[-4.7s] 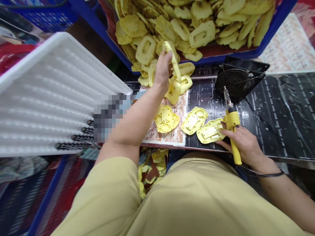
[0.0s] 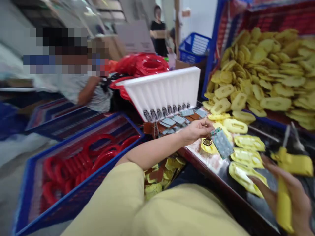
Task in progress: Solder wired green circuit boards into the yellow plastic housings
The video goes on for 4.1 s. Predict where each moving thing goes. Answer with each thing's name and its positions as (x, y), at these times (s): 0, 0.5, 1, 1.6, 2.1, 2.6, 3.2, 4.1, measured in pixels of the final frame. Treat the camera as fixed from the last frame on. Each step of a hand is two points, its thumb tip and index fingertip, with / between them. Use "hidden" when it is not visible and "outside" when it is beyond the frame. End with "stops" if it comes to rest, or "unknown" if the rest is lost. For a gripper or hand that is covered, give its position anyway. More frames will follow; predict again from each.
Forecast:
yellow soldering gun: (286, 174) (298, 182) (287, 187) (302, 190) (302, 194) outside outside outside
wired green and brown circuit board: (222, 142) (252, 167) (246, 175) (221, 164) hidden hidden hidden hidden
left hand: (219, 130)/(209, 130) (245, 157)/(239, 151) (253, 175)/(247, 172) (262, 155)/(254, 157) (243, 171)/(242, 173) (243, 174)/(241, 175) (243, 170)/(240, 173) (244, 170)/(241, 172)
right hand: (244, 168)/(259, 155) (260, 178)/(266, 179) (253, 184)/(258, 183) (253, 198)/(268, 185) (260, 194)/(270, 187) outside outside outside

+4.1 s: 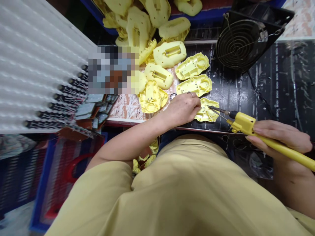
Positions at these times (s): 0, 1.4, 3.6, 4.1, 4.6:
yellow soldering gun: (251, 129) (250, 140) hidden hidden (236, 95)
wired green and brown circuit board: hidden hidden (96, 74) (92, 74) (87, 54)
left hand: (197, 106)/(197, 109) (196, 111)/(198, 114) (103, 80)/(98, 74) (102, 79)/(100, 75) (108, 42)/(108, 44)
right hand: (242, 135)/(251, 138) (242, 145)/(247, 140) unknown

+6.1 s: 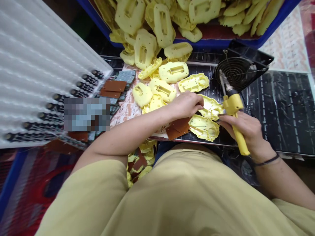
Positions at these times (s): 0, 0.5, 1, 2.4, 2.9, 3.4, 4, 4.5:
yellow soldering gun: (234, 112) (253, 136) (241, 134) (247, 130) (252, 130) (250, 132) (243, 133) (256, 129)
right hand: (219, 123)/(215, 119) (245, 139)/(268, 127) (233, 138)/(239, 140) (240, 135)/(246, 138) (241, 134)/(247, 137) (242, 137)/(249, 134) (233, 138)/(242, 140) (243, 133)/(261, 120)

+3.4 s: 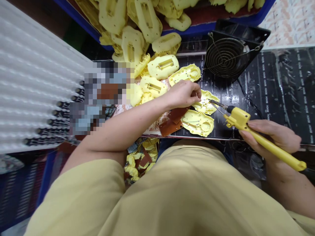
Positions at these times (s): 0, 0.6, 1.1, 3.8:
yellow soldering gun: (245, 125) (237, 126) (250, 120) (208, 87)
left hand: (194, 100)/(199, 100) (195, 103)/(199, 104) (195, 103)/(199, 105) (173, 111)/(172, 112)
right hand: (237, 130)/(243, 126) (228, 132)/(236, 134) (238, 126)/(254, 109) (189, 110)/(194, 96)

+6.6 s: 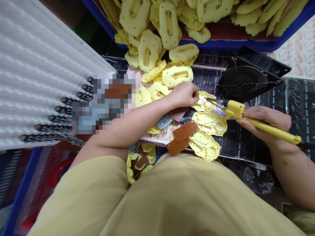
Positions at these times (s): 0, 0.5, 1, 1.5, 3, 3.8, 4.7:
yellow soldering gun: (243, 114) (246, 114) (244, 120) (236, 122) (236, 122) (259, 130) (247, 131)
yellow plastic housing: (210, 123) (210, 123) (210, 123) (210, 123) (210, 123) (210, 124) (217, 132)
yellow plastic housing: (203, 102) (203, 102) (203, 101) (204, 102) (200, 101) (205, 99) (210, 124)
wired green and brown circuit board: (185, 132) (185, 132) (185, 132) (185, 132) (185, 132) (185, 132) (187, 139)
wired green and brown circuit board: (179, 113) (179, 113) (179, 113) (179, 113) (179, 113) (180, 111) (193, 134)
wired green and brown circuit board: (164, 122) (164, 122) (164, 122) (164, 122) (145, 92) (136, 80) (136, 80)
left hand: (194, 99)/(197, 100) (194, 99)/(197, 100) (194, 100)/(197, 101) (194, 102)/(196, 103) (146, 88)/(137, 90) (191, 104)/(208, 83) (197, 141)/(204, 110)
right hand: (233, 121)/(241, 120) (237, 120)/(245, 119) (236, 125)/(242, 122) (228, 126)/(233, 128) (222, 126)/(219, 128) (240, 129)/(237, 133) (222, 145)/(229, 135)

